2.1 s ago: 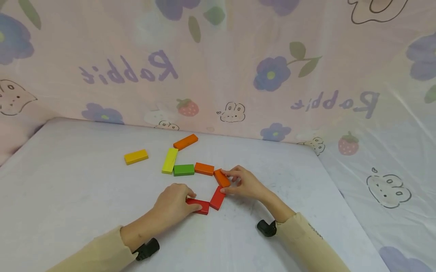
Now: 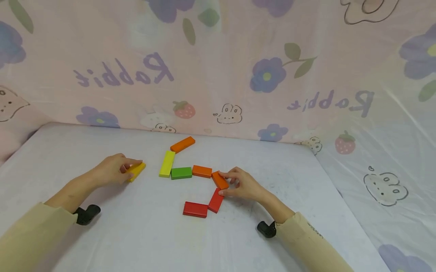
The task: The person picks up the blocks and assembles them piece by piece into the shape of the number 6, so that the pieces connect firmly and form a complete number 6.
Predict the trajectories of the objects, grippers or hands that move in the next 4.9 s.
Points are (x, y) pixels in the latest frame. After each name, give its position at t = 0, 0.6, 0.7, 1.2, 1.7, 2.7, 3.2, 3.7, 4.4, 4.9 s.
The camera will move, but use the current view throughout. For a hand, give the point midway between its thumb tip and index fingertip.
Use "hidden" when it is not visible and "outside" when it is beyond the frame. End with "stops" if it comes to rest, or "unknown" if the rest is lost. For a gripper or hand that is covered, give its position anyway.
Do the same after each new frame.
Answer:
golden yellow block: (136, 171) (144, 185) (146, 186) (154, 190) (161, 189) (166, 187) stops
red block: (195, 209) (195, 209) (195, 209) (195, 209) (195, 209) (195, 209) (195, 209) (195, 209) (185, 207) (179, 204)
left hand: (137, 170) (145, 184) (148, 186) (155, 189) (162, 190) (167, 187) stops
right hand: (221, 184) (221, 183) (221, 183) (221, 184) (221, 184) (219, 183) (203, 199) (197, 207) (186, 205) (182, 203)

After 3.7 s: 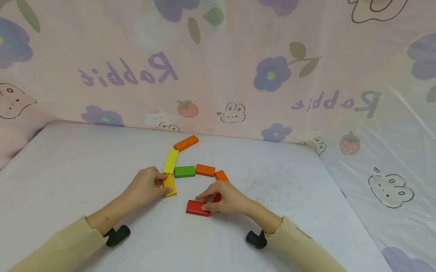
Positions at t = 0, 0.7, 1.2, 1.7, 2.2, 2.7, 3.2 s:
red block: (198, 208) (188, 205) (182, 203) stops
right hand: (200, 206) (189, 203) (185, 201) (202, 195) (220, 197) (218, 200) unknown

